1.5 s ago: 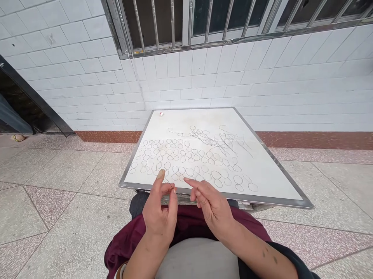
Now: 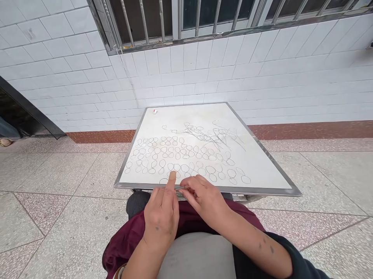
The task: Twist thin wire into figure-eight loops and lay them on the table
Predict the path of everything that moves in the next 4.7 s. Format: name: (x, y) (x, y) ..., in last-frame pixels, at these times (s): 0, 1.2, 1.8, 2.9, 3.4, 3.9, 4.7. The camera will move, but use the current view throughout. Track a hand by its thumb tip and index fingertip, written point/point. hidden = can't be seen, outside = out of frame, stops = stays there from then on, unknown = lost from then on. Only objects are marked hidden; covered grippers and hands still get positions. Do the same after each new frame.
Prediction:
thin dark wire: (177, 189) (183, 183) (180, 185) (177, 202) (177, 202) (178, 201) (180, 208)
left hand: (174, 193)/(176, 173) (177, 191)/(185, 176) (174, 190)/(182, 175) (175, 197)/(169, 180) (174, 198)/(166, 181) (174, 199)/(169, 182) (179, 205)/(173, 185)
right hand: (183, 189)/(182, 191) (186, 185)/(186, 192) (185, 189)/(180, 190) (178, 203)/(175, 187) (179, 203)/(175, 189) (185, 192)/(180, 191) (181, 198)/(177, 202)

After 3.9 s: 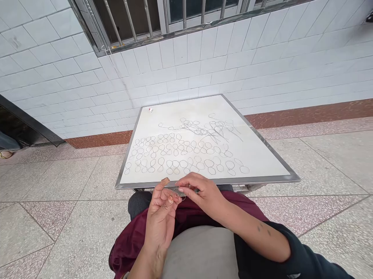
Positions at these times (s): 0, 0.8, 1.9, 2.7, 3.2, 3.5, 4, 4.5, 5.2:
thin dark wire: (176, 198) (178, 204) (177, 205) (174, 203) (173, 203) (176, 202) (177, 196) (179, 186) (175, 195)
left hand: (172, 196)/(166, 180) (176, 201)/(170, 183) (172, 203)/(166, 186) (169, 204)/(164, 186) (169, 205)/(164, 184) (171, 204)/(173, 185) (172, 199)/(176, 176) (172, 195)/(177, 180) (169, 193)/(161, 178)
right hand: (183, 188)/(177, 188) (179, 194)/(175, 199) (184, 189)/(175, 192) (176, 206)/(171, 191) (178, 200)/(178, 203) (175, 200)/(173, 201) (179, 195)/(179, 197) (177, 185)/(181, 190) (176, 188)/(180, 193)

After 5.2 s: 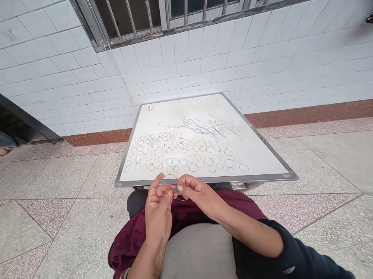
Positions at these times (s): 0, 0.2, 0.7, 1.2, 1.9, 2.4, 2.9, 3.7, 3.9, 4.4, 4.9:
thin dark wire: (176, 192) (175, 193) (175, 193) (174, 194) (175, 194) (176, 195) (176, 194) (175, 194) (176, 196) (174, 196) (170, 199)
right hand: (177, 185)/(181, 190) (177, 186)/(180, 191) (179, 191)/(180, 194) (178, 194)/(177, 196) (180, 190)/(175, 187) (182, 192)/(176, 189) (180, 190)/(177, 191) (181, 192)/(171, 193) (180, 192)/(172, 196) (178, 193)/(174, 197) (177, 197)/(168, 198)

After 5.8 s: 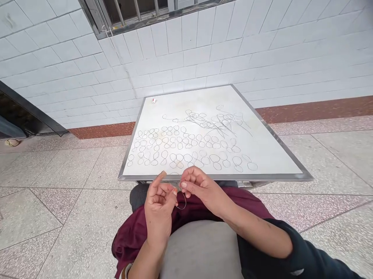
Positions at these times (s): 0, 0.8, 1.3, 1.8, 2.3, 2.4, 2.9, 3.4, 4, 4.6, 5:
thin dark wire: (180, 195) (179, 192) (184, 210) (182, 209) (180, 201) (180, 201) (173, 198) (172, 198) (178, 185) (196, 172) (194, 177)
left hand: (175, 189)/(163, 174) (178, 188)/(168, 174) (184, 203)/(172, 181) (181, 201)/(171, 181) (177, 194)/(168, 181) (177, 195)/(168, 181) (168, 193)/(155, 181) (170, 194)/(159, 181) (174, 181)/(163, 171) (187, 176)/(181, 166) (187, 179)/(182, 170)
right hand: (181, 183)/(183, 180) (183, 184)/(184, 179) (188, 206)/(175, 183) (181, 203)/(170, 187) (183, 191)/(171, 181) (186, 187)/(173, 179) (176, 193)/(173, 200) (175, 193)/(172, 201) (180, 187)/(182, 187) (200, 171)/(200, 171) (197, 174)/(197, 174)

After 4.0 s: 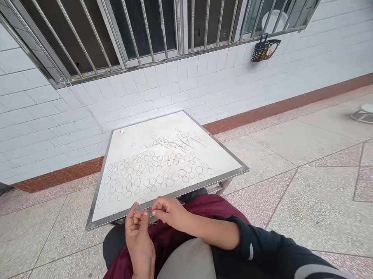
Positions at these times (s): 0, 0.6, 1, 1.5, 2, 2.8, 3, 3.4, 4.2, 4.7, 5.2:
thin dark wire: (150, 214) (164, 195) (162, 200) (153, 211) (146, 210) (147, 211) (147, 213) (145, 215) (150, 222) (150, 223) (147, 226)
left hand: (145, 211)/(134, 204) (156, 201)/(151, 192) (156, 204)/(152, 196) (149, 212)/(143, 203) (136, 214)/(134, 206) (143, 213)/(140, 207) (142, 215)/(139, 208) (141, 215)/(134, 208) (147, 218)/(139, 206) (147, 217)/(140, 206) (145, 218)/(139, 209)
right hand: (152, 215)/(154, 215) (167, 192)/(168, 192) (164, 196)/(165, 196) (156, 208)/(155, 206) (152, 210)/(151, 209) (153, 213)/(151, 211) (152, 212)/(150, 212) (153, 214)/(148, 215) (143, 207)/(145, 211) (148, 213)/(147, 215) (146, 222)/(137, 212)

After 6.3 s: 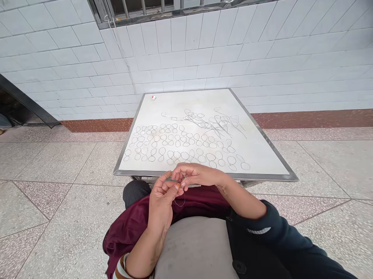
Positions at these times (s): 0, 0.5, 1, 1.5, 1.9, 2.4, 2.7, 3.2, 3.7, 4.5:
thin dark wire: (180, 191) (174, 187) (174, 190) (173, 188) (171, 184) (170, 182) (170, 184) (168, 184) (170, 188) (176, 184)
left hand: (178, 183)/(172, 173) (171, 181)/(163, 170) (172, 183)/(165, 172) (170, 182)/(162, 171) (166, 180)/(157, 170) (166, 180)/(159, 169) (167, 179)/(158, 169) (166, 180)/(159, 172) (169, 184)/(161, 173) (173, 181)/(167, 170)
right hand: (180, 184)/(174, 180) (177, 175)/(172, 171) (177, 179)/(174, 177) (177, 173)/(173, 173) (171, 183)/(171, 180) (172, 180)/(173, 179) (170, 180)/(172, 180) (167, 183)/(169, 183) (169, 186)/(173, 185) (175, 181)/(174, 180)

